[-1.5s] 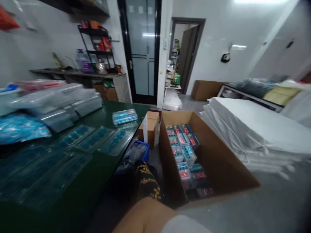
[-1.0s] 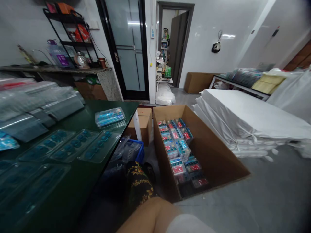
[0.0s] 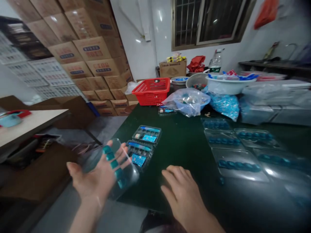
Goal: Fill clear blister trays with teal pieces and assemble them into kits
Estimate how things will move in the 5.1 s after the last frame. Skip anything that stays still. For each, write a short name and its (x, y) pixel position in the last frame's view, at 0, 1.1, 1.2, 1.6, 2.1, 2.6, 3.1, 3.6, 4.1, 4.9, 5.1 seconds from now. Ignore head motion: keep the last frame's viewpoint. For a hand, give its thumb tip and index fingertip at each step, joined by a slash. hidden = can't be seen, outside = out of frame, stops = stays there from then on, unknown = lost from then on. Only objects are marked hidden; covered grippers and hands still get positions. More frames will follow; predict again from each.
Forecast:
clear blister lid with teal pieces: (117, 168) (115, 168) (118, 167) (124, 161) (135, 152) (143, 147) (152, 162) (153, 164) (131, 160) (125, 160) (125, 160)
clear kit tray with pen and blue packet: (138, 155) (151, 169) (151, 169) (152, 169) (152, 169) (153, 168) (152, 165) (154, 166) (132, 162) (126, 163) (126, 163)
clear blister lid with teal pieces: (239, 166) (239, 166) (239, 166) (239, 166) (239, 166) (239, 166) (239, 166) (239, 166) (238, 163) (203, 153) (177, 166)
left hand: (72, 168)/(113, 144) (81, 157)/(117, 142) (87, 154)/(121, 140) (100, 144)/(131, 135) (127, 140)/(149, 131) (148, 154)/(157, 134) (170, 183)/(170, 149) (172, 184)/(170, 152) (143, 149)/(146, 134) (189, 178)/(182, 153) unknown
right hand: (166, 184)/(162, 175) (175, 179)/(169, 175) (175, 180)/(170, 173) (176, 180)/(171, 172) (177, 179)/(172, 171) (177, 179)/(173, 170) (178, 178)/(173, 171) (182, 177)/(176, 169) (241, 172)/(234, 166) (212, 167)/(207, 168) (178, 188)/(175, 190)

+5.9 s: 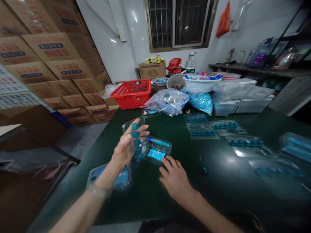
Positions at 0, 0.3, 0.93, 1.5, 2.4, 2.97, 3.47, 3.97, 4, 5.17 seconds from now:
clear blister lid with teal pieces: (137, 139) (161, 143) (160, 150) (163, 136) (158, 149) (159, 152) (154, 150) (114, 175) (115, 174) (109, 146)
clear kit tray with pen and blue packet: (156, 150) (160, 158) (160, 153) (159, 156) (159, 156) (159, 156) (155, 153) (115, 179) (116, 178) (110, 148)
clear blister lid with teal pieces: (203, 132) (203, 132) (203, 132) (203, 132) (203, 132) (203, 132) (203, 132) (203, 132) (203, 132) (170, 156)
left hand: (130, 136)/(139, 122) (168, 153)/(171, 131) (171, 165)/(174, 143) (172, 146)/(168, 124) (141, 154)/(140, 163) (149, 159)/(144, 160) (155, 163)/(157, 138) (114, 197)/(117, 163) (114, 195)/(117, 162) (151, 119)/(151, 115)
right hand: (162, 175)/(161, 169) (183, 178)/(177, 173) (188, 178)/(183, 173) (187, 174)/(183, 165) (169, 140)/(167, 136) (165, 143)/(165, 138) (171, 140)/(171, 133) (194, 169)/(190, 158) (196, 170)/(192, 159) (170, 164)/(167, 164)

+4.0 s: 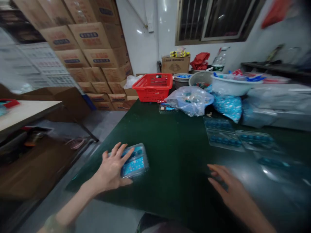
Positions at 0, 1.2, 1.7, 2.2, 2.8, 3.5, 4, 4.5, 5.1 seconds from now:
clear blister lid with teal pieces: (129, 161) (126, 133) stops
clear kit tray with pen and blue packet: (129, 164) (126, 136) stops
clear blister lid with teal pieces: (225, 140) (183, 156) hidden hidden (191, 193) (189, 202) (173, 143) (171, 145) (171, 149)
clear kit tray with pen and blue packet: (168, 109) (165, 105) (169, 114) (174, 147) (176, 150) (173, 150) (173, 150) (171, 149) (170, 152)
left hand: (127, 180)/(132, 150) (167, 115)/(167, 111) (169, 124)/(169, 120) (169, 155)/(172, 156) (184, 159)/(183, 157) (166, 208)/(177, 198) (160, 141)/(157, 132) (162, 138)/(159, 135) (175, 167)/(179, 139)
right hand: (211, 177)/(208, 165) (182, 163)/(178, 163) unknown

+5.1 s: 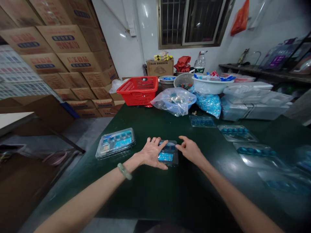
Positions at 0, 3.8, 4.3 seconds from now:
stack of assembled blister kits: (305, 165) outside outside
right hand: (180, 145)/(181, 138) outside outside

